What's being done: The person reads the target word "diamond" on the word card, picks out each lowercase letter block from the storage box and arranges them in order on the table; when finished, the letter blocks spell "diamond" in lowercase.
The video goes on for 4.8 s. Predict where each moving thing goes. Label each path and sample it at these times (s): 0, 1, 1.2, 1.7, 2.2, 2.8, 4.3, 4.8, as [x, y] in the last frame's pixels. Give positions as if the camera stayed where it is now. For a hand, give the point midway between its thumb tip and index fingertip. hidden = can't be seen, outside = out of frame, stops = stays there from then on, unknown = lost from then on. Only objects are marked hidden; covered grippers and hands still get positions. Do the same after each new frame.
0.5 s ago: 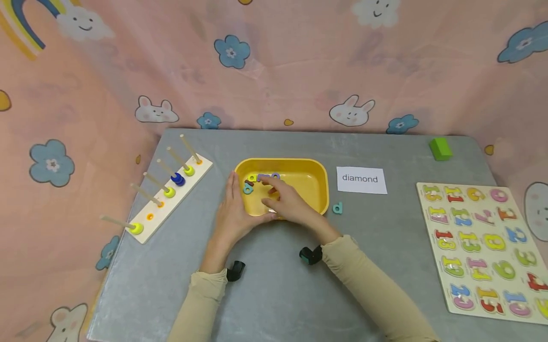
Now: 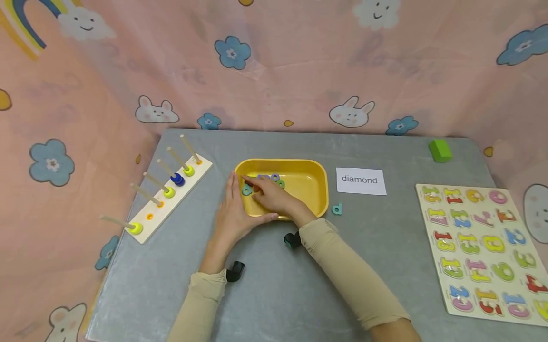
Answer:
dark red letter i: [249, 183] hidden hidden [288, 188] [352, 193] [347, 209] stops
right hand: [256, 184] [277, 195] [281, 197] [293, 191] [353, 194] [353, 206] [288, 198] [271, 190]

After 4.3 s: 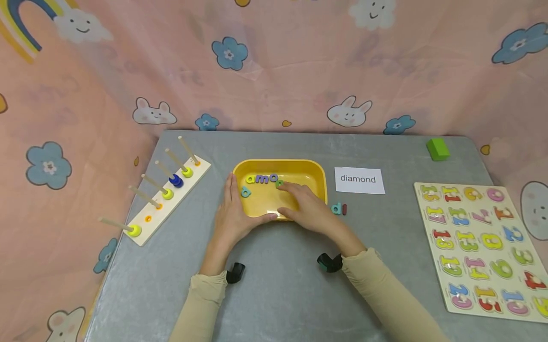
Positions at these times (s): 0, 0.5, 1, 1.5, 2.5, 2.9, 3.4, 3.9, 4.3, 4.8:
yellow letter a: [250, 179] [250, 179] [250, 182] [270, 195] [355, 203] [358, 207] stops
right hand: [286, 199] [269, 191] [261, 192] [279, 197] [358, 204] [363, 209] [359, 210] [359, 187] [328, 181] [287, 186]

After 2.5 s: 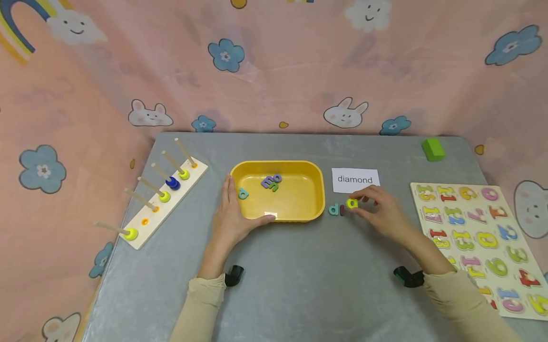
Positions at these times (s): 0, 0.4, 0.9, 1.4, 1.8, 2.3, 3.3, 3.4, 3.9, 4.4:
purple letter m: [268, 182] [268, 182] [268, 182] [268, 182] [268, 182] [268, 182] [271, 190] [271, 190] [272, 189] [299, 191]
right hand: [356, 204] [361, 209] [356, 210] [357, 188] [326, 182] [285, 187] [274, 192] [274, 192] [274, 190] [300, 193]

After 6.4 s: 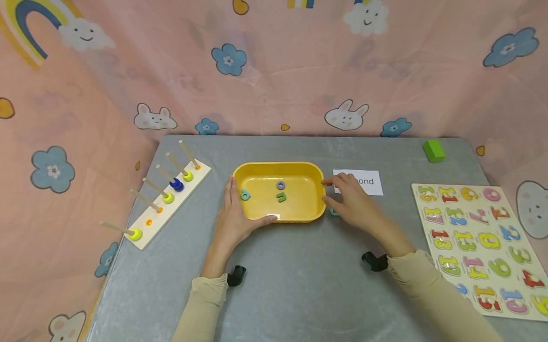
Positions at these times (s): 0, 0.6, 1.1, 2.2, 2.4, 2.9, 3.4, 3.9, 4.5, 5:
purple letter o: [280, 185] [280, 185] [281, 185] [291, 190] [303, 190] [365, 194] [380, 210] stops
right hand: [330, 192] [290, 185] [287, 183] [296, 193] [307, 192] [366, 195] [385, 208] [384, 207] [344, 194] [298, 198]

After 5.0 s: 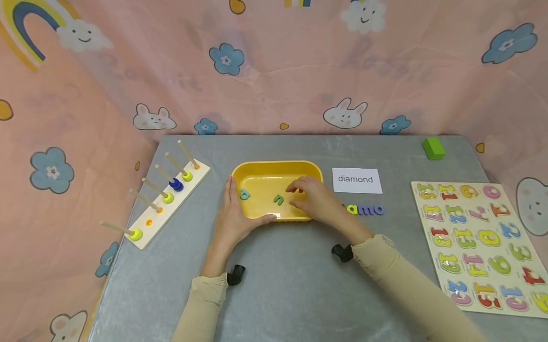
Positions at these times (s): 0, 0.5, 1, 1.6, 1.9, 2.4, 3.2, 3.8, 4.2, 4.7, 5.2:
green letter n: [278, 199] [278, 198] [279, 199] [281, 197] [297, 194] [362, 189] [390, 209] stops
right hand: [297, 197] [285, 200] [284, 201] [286, 198] [302, 196] [367, 188] [395, 206] [396, 199] [361, 185] [306, 192] [268, 198]

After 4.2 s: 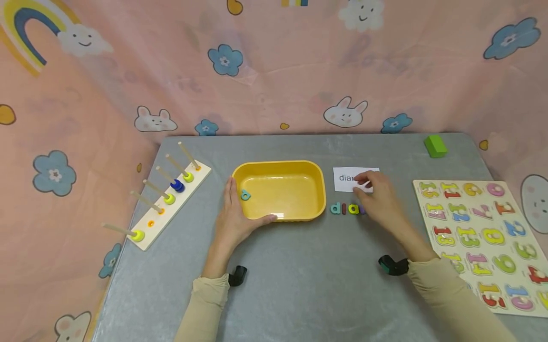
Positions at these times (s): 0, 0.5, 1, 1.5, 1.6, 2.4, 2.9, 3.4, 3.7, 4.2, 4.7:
teal letter d: [246, 195] [246, 195] [246, 195] [246, 195] [246, 195] [276, 196] [306, 185] [374, 184] [396, 190] [403, 206] hidden
right hand: [361, 184] [306, 191] [269, 198] [256, 194] [255, 195] [280, 199] [310, 184] [378, 183] [402, 190] [410, 204] unknown

